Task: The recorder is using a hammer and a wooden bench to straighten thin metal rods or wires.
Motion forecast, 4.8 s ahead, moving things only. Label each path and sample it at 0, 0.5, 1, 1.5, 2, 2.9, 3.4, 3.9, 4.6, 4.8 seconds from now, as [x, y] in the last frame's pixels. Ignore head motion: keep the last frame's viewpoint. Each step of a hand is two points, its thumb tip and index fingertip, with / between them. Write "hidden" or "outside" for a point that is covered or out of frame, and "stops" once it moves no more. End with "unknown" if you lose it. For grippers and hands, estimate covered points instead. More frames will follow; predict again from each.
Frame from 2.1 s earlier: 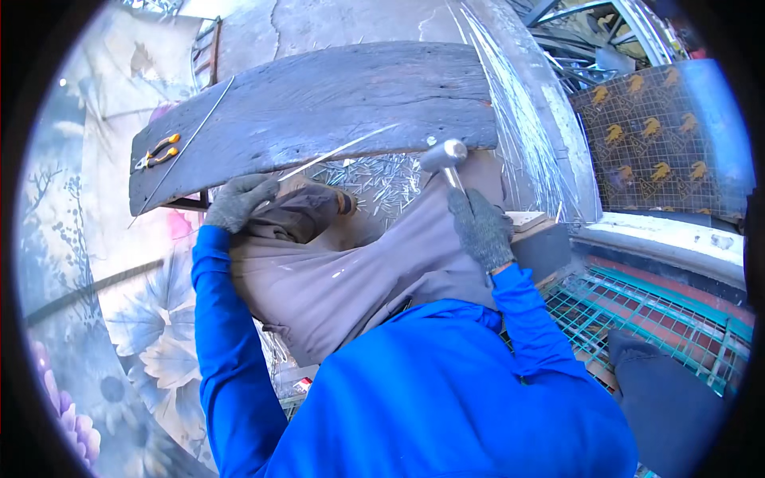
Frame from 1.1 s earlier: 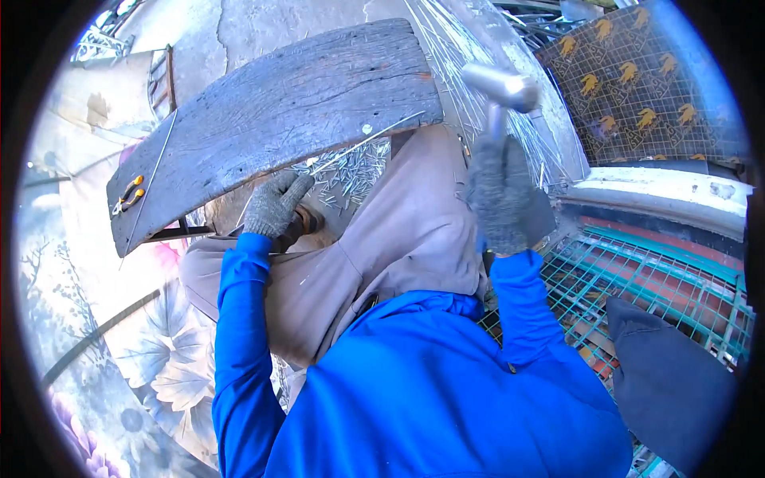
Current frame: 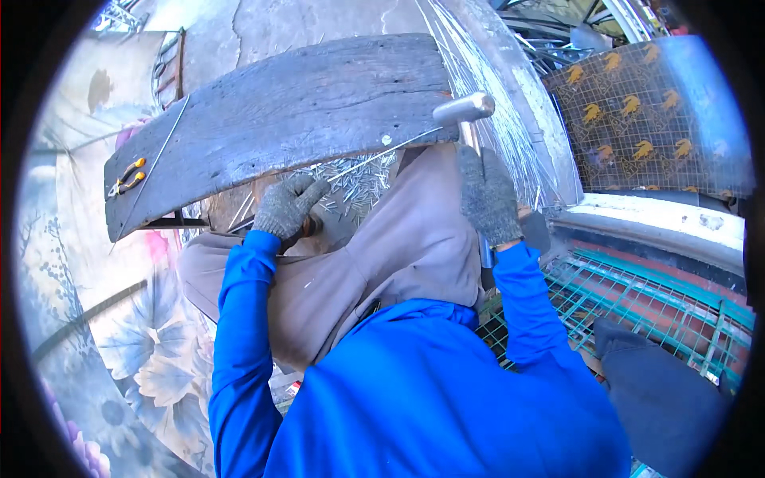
steel hammer: [467, 127] [466, 142] [526, 100] [466, 136] [555, 99] [466, 127] [455, 127] [457, 134] [467, 127] [488, 112]
thin metal rod: [336, 177] [338, 171] [335, 168] [338, 165] [351, 166] [363, 158] [363, 156] [351, 156] stops
left hand: [323, 189]/[317, 190] [322, 200]/[320, 181] [312, 219]/[320, 177] [322, 186]/[319, 176] [340, 180]/[333, 177] [354, 167]/[348, 166] [352, 166]/[347, 161] [300, 189]/[301, 179] [327, 177]/[326, 167] [328, 175]/[326, 167]
right hand: [467, 178]/[467, 155] [460, 178]/[464, 163] [514, 134]/[494, 143] [467, 169]/[465, 169] [545, 132]/[528, 132] [471, 149]/[478, 150] [464, 179]/[462, 150] [455, 158]/[463, 162] [462, 161]/[472, 152] [474, 152]/[485, 142]

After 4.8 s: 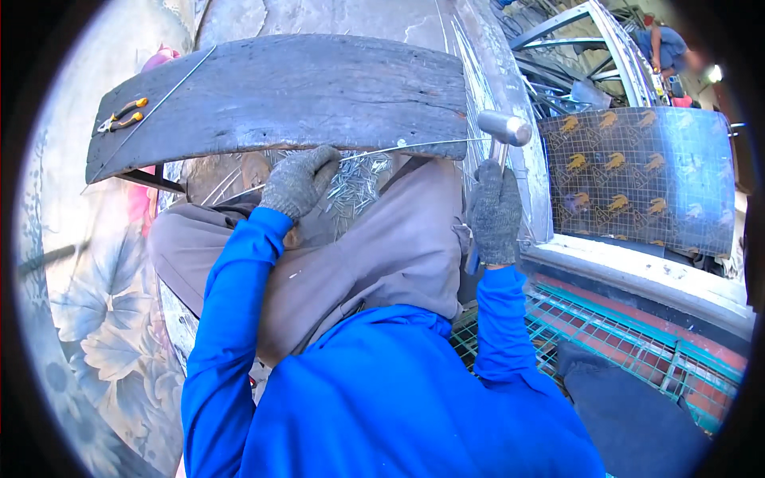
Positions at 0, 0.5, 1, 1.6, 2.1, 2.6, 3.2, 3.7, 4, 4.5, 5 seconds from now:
steel hammer: [500, 146] [468, 154] [462, 150] [509, 146] [473, 160] [461, 149] [495, 152] [474, 160] [469, 158] [516, 154] [487, 151]
thin metal rod: [359, 155] [368, 154] [367, 159] [363, 161] [371, 164] [366, 156] [365, 159] [376, 160] [379, 158] stops
left hand: [336, 167]/[334, 160] [352, 164]/[349, 159] [349, 169]/[347, 163] [343, 175]/[343, 166] [349, 175]/[351, 165] [311, 179]/[307, 173] [327, 180]/[321, 172] [340, 176]/[337, 169] [338, 178]/[337, 168] [343, 182]/[344, 170] [341, 182]/[345, 171]
right hand: [481, 177]/[488, 171] [467, 193]/[476, 169] [454, 197]/[456, 166] [494, 168]/[480, 176] [457, 197]/[464, 176] [455, 179]/[466, 181] [479, 193]/[489, 170] [472, 201]/[479, 170] [463, 205]/[459, 173] [502, 175]/[493, 179] [472, 192]/[479, 165]

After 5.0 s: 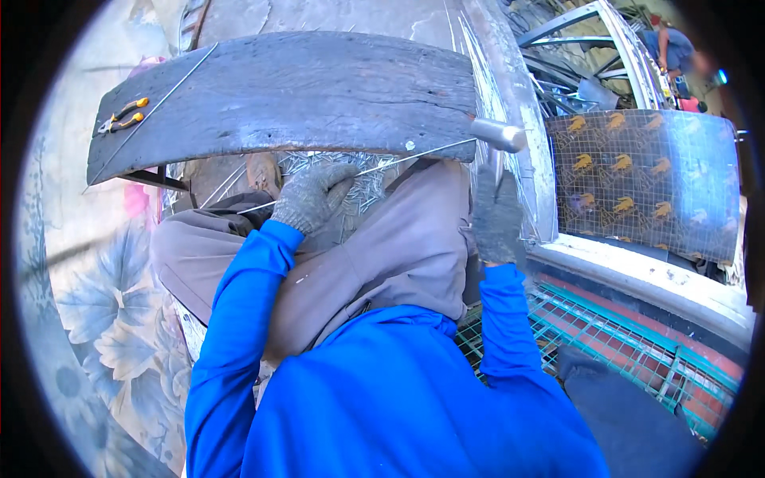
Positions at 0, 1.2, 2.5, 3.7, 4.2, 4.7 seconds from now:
steel hammer: [496, 153] [480, 146] [474, 153] [512, 154] [479, 161] [467, 160]
thin metal rod: [390, 164] [412, 157] [424, 154] [427, 151] [442, 153] [436, 151]
left hand: [348, 183]/[352, 172] [377, 176]/[378, 164] [367, 177]/[364, 170] [366, 181]/[365, 173] [372, 183]/[372, 175] [363, 189]/[361, 192]
right hand: [480, 194]/[487, 168] [462, 181]/[474, 166] [471, 175]/[483, 175] [498, 170]/[493, 177] [475, 180]/[483, 180] [458, 196]/[466, 175]

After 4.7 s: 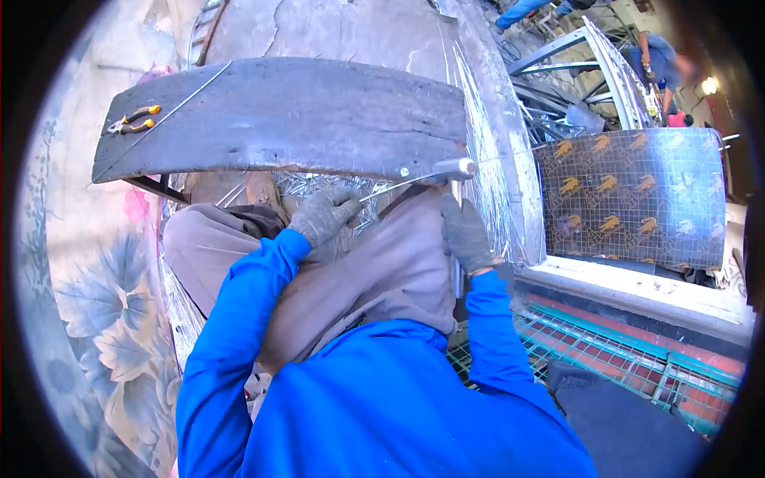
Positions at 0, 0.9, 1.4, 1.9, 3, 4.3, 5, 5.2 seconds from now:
steel hammer: [457, 184] [463, 179] [467, 178] [472, 177] [486, 170] [495, 172] [467, 191] [468, 190]
thin metal rod: [428, 176] [436, 174] [440, 172] [447, 171] [456, 164] [465, 161] stops
left hand: [360, 210]/[358, 213] [375, 207]/[376, 208] [367, 212]/[365, 210] [379, 208]/[377, 205] [385, 207]/[383, 199] [396, 202]/[390, 203] [396, 204]/[391, 204] [389, 209]/[385, 205]
right hand: [449, 218]/[456, 199] [460, 216]/[465, 188] [461, 204]/[462, 204] [458, 212]/[470, 191] [480, 189]/[471, 196] [474, 208]/[482, 194] [453, 218]/[466, 210] [457, 227]/[461, 204]

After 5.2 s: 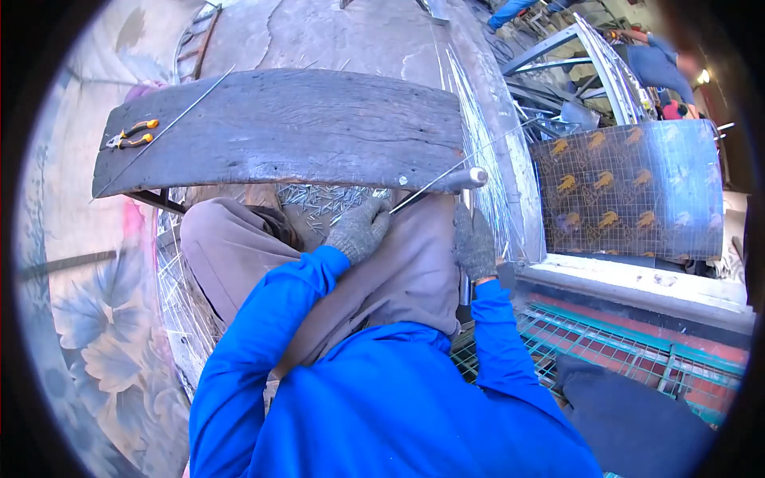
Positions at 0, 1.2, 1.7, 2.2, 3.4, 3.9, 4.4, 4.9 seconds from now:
steel hammer: [466, 194] [472, 187] [450, 194] [445, 193] [442, 193] [438, 196] [440, 194] [451, 206]
thin metal rod: [464, 161] [457, 162] [423, 135] [405, 132] [157, 135] outside [325, 181] [338, 184]
left hand: [389, 216]/[385, 212] [409, 205]/[405, 208] [374, 196]/[373, 196] [347, 249]/[352, 236] unknown
right hand: [457, 230]/[460, 208] [455, 214]/[468, 205] [440, 221]/[448, 209] [440, 209]/[444, 212] [438, 213]/[438, 209] [433, 209]/[433, 205] [433, 215]/[435, 212] [443, 223]/[440, 228]

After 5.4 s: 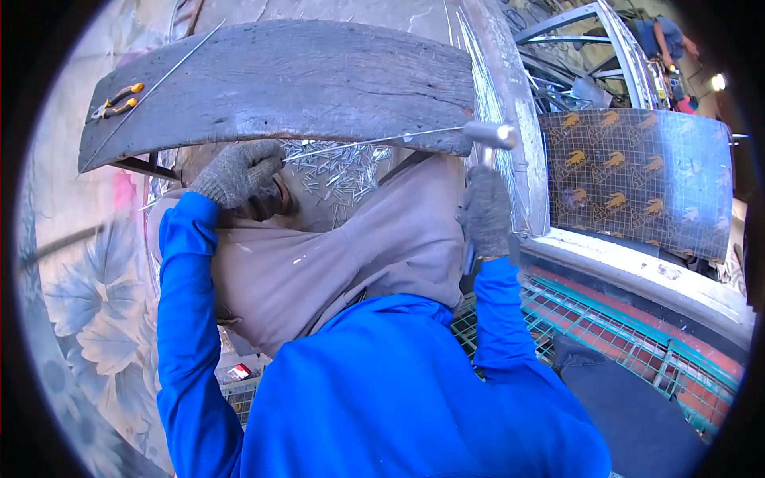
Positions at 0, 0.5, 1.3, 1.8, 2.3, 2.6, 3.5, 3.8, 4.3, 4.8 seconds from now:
steel hammer: [488, 152] [505, 128] [483, 131] [468, 140] [470, 149] [467, 99] [442, 124] [441, 119] [446, 106] [474, 91]
thin metal rod: [329, 149] [330, 151] [327, 155] [323, 154] [292, 136] [287, 140] [271, 131] [274, 134] [278, 138] [275, 140]
left hand: [275, 165]/[279, 158] [272, 172]/[274, 162] [270, 170]/[271, 167] [273, 167]/[276, 161] [233, 172]/[244, 165] [233, 179]/[242, 168] [227, 154]/[224, 152] [230, 158]/[225, 156] [232, 163]/[228, 160] [227, 169]/[227, 165]
right hand: [469, 181]/[470, 176] [479, 156]/[493, 151] [472, 178]/[471, 152] [465, 178]/[458, 150] [463, 192]/[463, 161] [450, 148]/[452, 116] [430, 152]/[443, 143] [433, 155]/[444, 135] [436, 141]/[451, 121] [454, 123]/[465, 115]

